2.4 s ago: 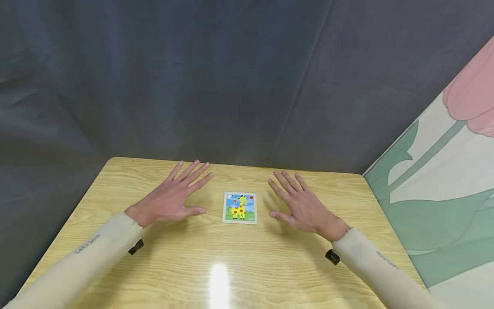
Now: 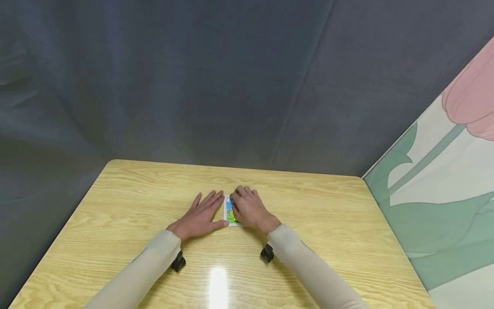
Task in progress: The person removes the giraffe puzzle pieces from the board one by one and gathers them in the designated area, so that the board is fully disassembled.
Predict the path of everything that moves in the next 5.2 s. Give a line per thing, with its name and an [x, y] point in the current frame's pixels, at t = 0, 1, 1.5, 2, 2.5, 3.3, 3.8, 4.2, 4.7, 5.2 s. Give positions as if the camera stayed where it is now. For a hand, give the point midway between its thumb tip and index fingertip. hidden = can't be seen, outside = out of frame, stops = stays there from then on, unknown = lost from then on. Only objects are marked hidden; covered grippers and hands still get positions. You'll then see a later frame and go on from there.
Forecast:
blue puzzle piece with white corner mark: hidden hidden hidden hidden [231, 199] [231, 200] [233, 197] [249, 195] [262, 196] [267, 198]
right hand: [237, 202] [234, 204] [233, 202] [232, 201] [233, 202] [232, 200] [236, 194] [252, 191] [267, 194] [271, 195]

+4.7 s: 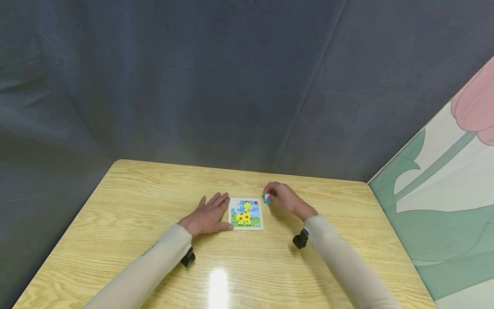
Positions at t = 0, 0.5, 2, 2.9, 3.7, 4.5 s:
right hand: [271, 197] [276, 198] [251, 209] [246, 209] [247, 203] [248, 200]

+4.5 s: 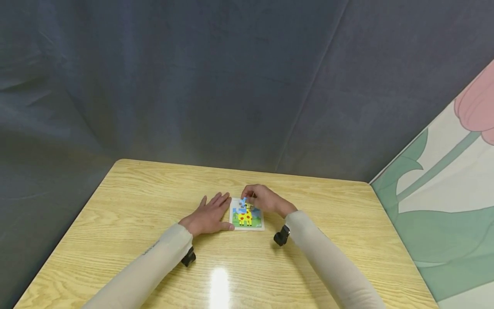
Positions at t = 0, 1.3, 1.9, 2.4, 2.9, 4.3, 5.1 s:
giraffe head puzzle piece: [245, 203] [277, 201] [286, 202] [284, 201] hidden [286, 202] [286, 202]
right hand: [250, 199] [282, 196] [291, 199] [289, 199] [277, 202] [256, 207] [266, 199]

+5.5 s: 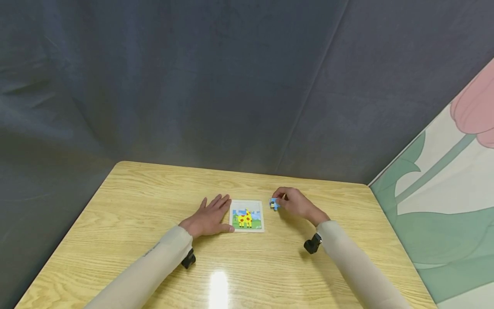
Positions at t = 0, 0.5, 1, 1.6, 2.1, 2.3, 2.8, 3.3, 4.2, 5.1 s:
blue puzzle piece with red sun: [275, 204] [290, 204] [299, 206] stops
right hand: [280, 201] [297, 200] [304, 203] [305, 204] [295, 203] [282, 204] [257, 208] [244, 217] stops

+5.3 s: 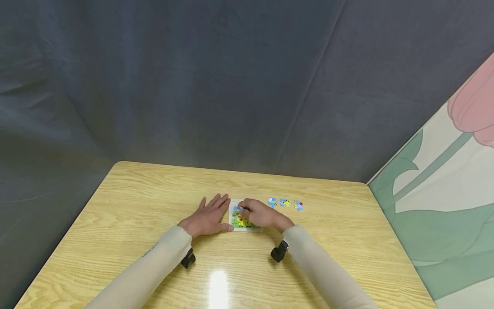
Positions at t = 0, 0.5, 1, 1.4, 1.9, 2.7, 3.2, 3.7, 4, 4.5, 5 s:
blue-green giraffe tail puzzle piece: [239, 211] [249, 205] [265, 209] [273, 215] [274, 216] [273, 216] hidden hidden hidden hidden hidden
right hand: [245, 214] [256, 204] [274, 209] [281, 214] [283, 216] [281, 216] [269, 214] [252, 217] [251, 218] [250, 217] [249, 211]

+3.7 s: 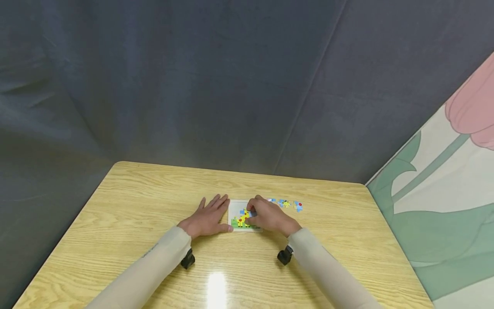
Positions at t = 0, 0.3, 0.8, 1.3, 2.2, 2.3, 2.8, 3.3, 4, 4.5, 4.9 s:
yellow giraffe body puzzle piece: [245, 215] [245, 215] [245, 215] [246, 214] [262, 211] [265, 212] [279, 213] [291, 216] [287, 217] [285, 218] hidden
right hand: [252, 218] [251, 218] [250, 217] [249, 212] [268, 205] [270, 205] [284, 206] [297, 210] [292, 211] [291, 213] [280, 211]

